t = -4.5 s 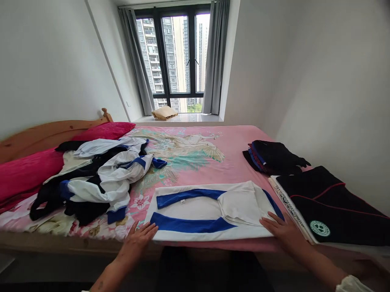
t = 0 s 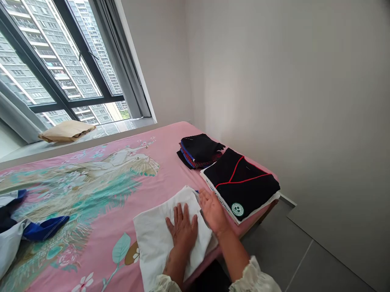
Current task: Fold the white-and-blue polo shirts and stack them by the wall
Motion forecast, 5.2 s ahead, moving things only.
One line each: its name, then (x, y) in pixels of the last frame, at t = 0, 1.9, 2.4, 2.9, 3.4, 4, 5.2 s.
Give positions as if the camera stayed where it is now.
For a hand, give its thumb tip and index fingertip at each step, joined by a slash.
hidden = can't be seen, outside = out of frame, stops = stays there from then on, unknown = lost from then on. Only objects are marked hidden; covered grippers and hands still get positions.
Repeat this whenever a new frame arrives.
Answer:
white polo shirt with blue collar: (172, 239) (181, 245) (174, 245) (173, 245) (176, 240) (182, 229) (179, 236)
left hand: (191, 215)/(184, 204) (145, 225)/(147, 216) (159, 238)/(151, 220) (158, 232)/(153, 219) (180, 214)/(178, 205) (184, 193)/(183, 195) (163, 210)/(168, 205)

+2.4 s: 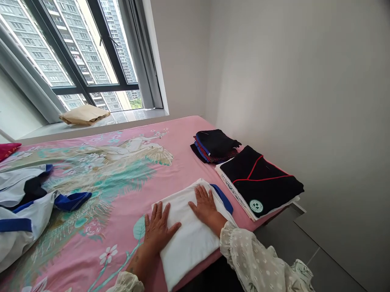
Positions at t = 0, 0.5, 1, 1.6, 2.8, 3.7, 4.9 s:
white polo shirt with blue collar: (191, 230) (192, 228) (194, 224) (200, 216) (199, 221) (188, 231) (197, 230)
left hand: (177, 221)/(168, 204) (176, 215)/(170, 203) (197, 202)/(195, 193) (201, 183)/(199, 185) (182, 196)/(185, 192) (163, 213)/(152, 203) (173, 276)/(191, 254)
right hand: (189, 203)/(194, 189) (216, 209)/(219, 199) (232, 228)/(235, 224) (231, 224)/(232, 226) (232, 218)/(228, 217) (195, 202)/(197, 189) (202, 251)/(193, 244)

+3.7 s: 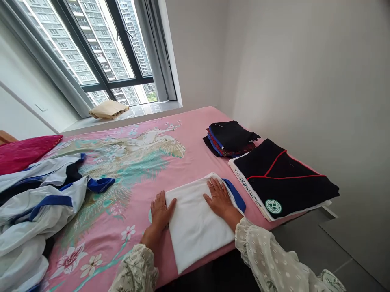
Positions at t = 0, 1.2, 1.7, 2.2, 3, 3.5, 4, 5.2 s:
white polo shirt with blue collar: (198, 221) (206, 222) (222, 258) (182, 216) (183, 238) (183, 238) (184, 234) (185, 234)
left hand: (175, 202)/(165, 192) (182, 260)/(199, 243) outside/(246, 286) (167, 263)/(168, 253) (154, 280)/(150, 268) (149, 233)/(145, 243) (149, 230)/(147, 241) (149, 228)/(150, 232)
right hand: (205, 195)/(208, 182) (210, 242)/(202, 235) unknown

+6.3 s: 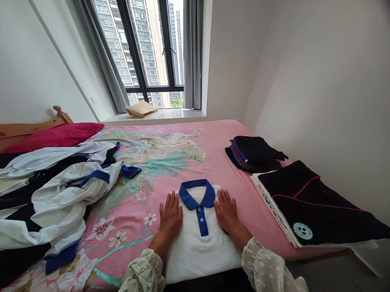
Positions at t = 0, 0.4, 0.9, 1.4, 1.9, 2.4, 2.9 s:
left hand: (178, 208)/(176, 196) (176, 204)/(173, 194) (187, 231)/(184, 213) (179, 281)/(186, 252) outside outside/(164, 288) outside/(173, 273)
right hand: (217, 203)/(219, 193) (216, 200)/(219, 190) (215, 222)/(220, 207) (224, 265)/(223, 238) outside (253, 277)/(247, 266) (245, 266)/(246, 267)

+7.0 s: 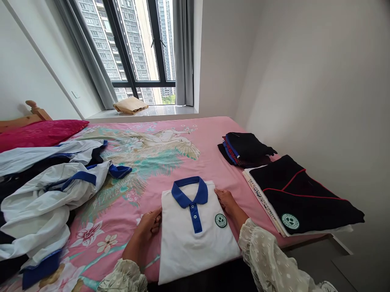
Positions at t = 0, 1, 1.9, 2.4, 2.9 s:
left hand: (164, 207)/(157, 218) (163, 195)/(159, 204) unknown
right hand: (214, 189)/(219, 194) (211, 184)/(215, 188) (217, 200)/(223, 207) unknown

